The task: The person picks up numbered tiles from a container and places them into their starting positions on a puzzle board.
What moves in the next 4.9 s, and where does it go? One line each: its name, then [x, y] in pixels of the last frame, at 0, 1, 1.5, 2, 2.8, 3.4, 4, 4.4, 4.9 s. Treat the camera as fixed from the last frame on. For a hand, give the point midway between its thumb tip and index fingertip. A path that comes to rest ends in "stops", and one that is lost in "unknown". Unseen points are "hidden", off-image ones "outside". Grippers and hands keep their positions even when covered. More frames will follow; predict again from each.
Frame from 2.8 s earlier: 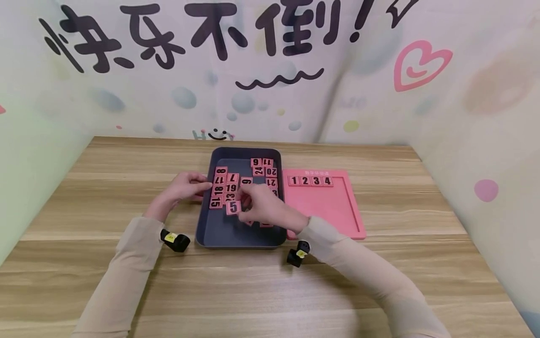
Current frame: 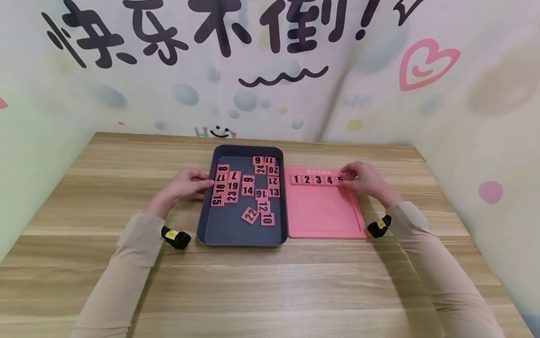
pink number 6 tile: [248, 179] [248, 179] [248, 179] [248, 179] [247, 178] [250, 165] [279, 169] [302, 181] [304, 198]
right hand: [339, 178] [270, 157] [247, 165] [246, 176] [246, 180] [250, 166] [279, 169] [303, 182] [305, 199]

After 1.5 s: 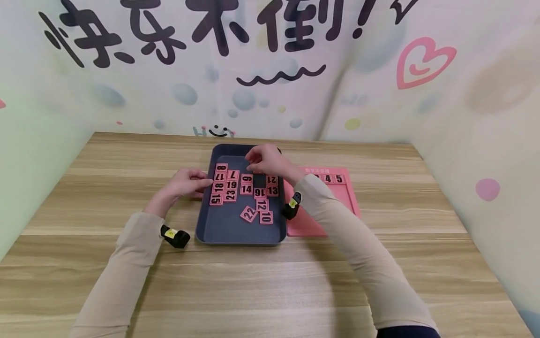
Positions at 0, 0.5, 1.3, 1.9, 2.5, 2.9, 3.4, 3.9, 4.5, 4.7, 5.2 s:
pink number 6 tile: [246, 178] [246, 178] [246, 177] [248, 164] [277, 168] [301, 180] [302, 197] [300, 200] [297, 196] [295, 193] [295, 187]
right hand: [246, 164] [245, 175] [245, 178] [249, 164] [277, 168] [301, 181] [303, 198] [301, 200] [300, 199] [298, 195] [298, 192]

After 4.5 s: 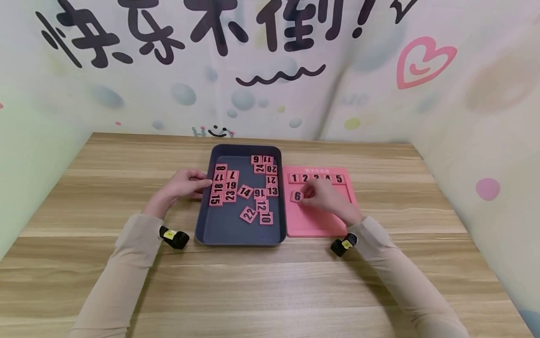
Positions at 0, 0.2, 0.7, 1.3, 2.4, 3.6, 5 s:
pink number 7 tile: [232, 175] [232, 175] [232, 175] [232, 175] [232, 175] [235, 169] [311, 191]
right hand: [300, 199] [298, 195] [298, 192] [288, 172] [233, 172] [236, 170] [314, 194]

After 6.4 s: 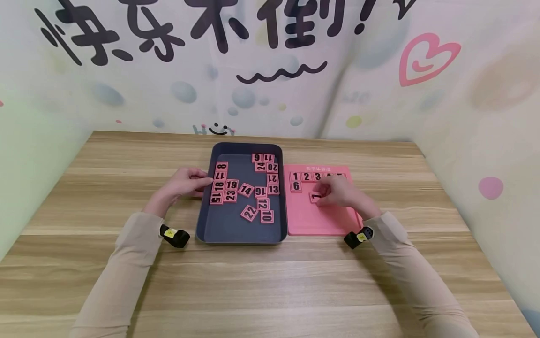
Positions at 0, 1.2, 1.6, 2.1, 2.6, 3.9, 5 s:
pink number 7 tile: [316, 197] [308, 186] stops
pink number 8 tile: [221, 166] [221, 166] [221, 166] [221, 166] [221, 166] [222, 165] [253, 163]
right hand: [315, 198] [312, 195] [310, 190] [273, 167] [235, 161] [224, 165] [254, 166]

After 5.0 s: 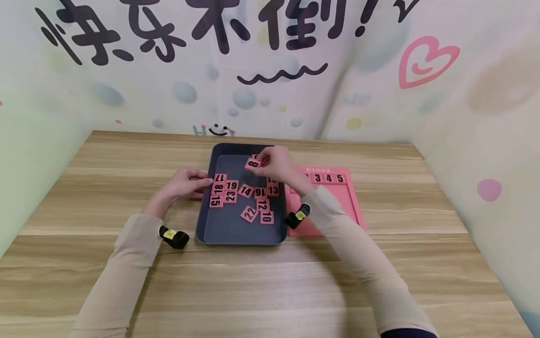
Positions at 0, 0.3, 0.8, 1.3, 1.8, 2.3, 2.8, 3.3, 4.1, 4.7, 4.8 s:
pink number 8 tile: [253, 164] [279, 168] [315, 183] [323, 193] [321, 188] stops
pink number 9 tile: [257, 158] [257, 158] [257, 158] [257, 158] [257, 158] [257, 158] [257, 158] [257, 158] [256, 158] [246, 166] [246, 167]
right hand: [255, 167] [279, 172] [316, 189] [324, 198] [322, 198] [324, 194] [316, 181] [282, 165] [252, 154] [242, 162] [242, 159]

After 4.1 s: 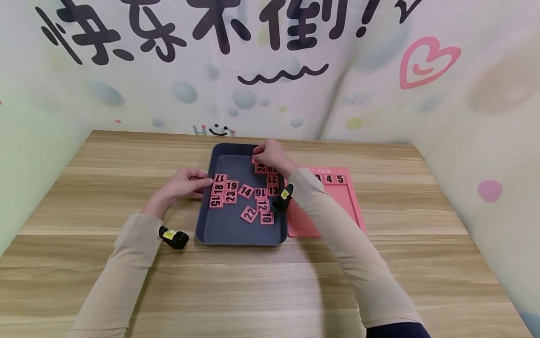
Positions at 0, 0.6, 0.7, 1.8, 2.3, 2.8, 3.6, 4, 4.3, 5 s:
pink number 9 tile: [256, 159] [246, 167] [246, 168] [245, 161] [257, 159] [296, 169] [336, 187] [333, 189] [331, 188] hidden
right hand: [252, 155] [242, 162] [242, 159] [246, 163] [257, 160] [295, 170] [336, 188] [335, 191] [333, 190] [309, 177]

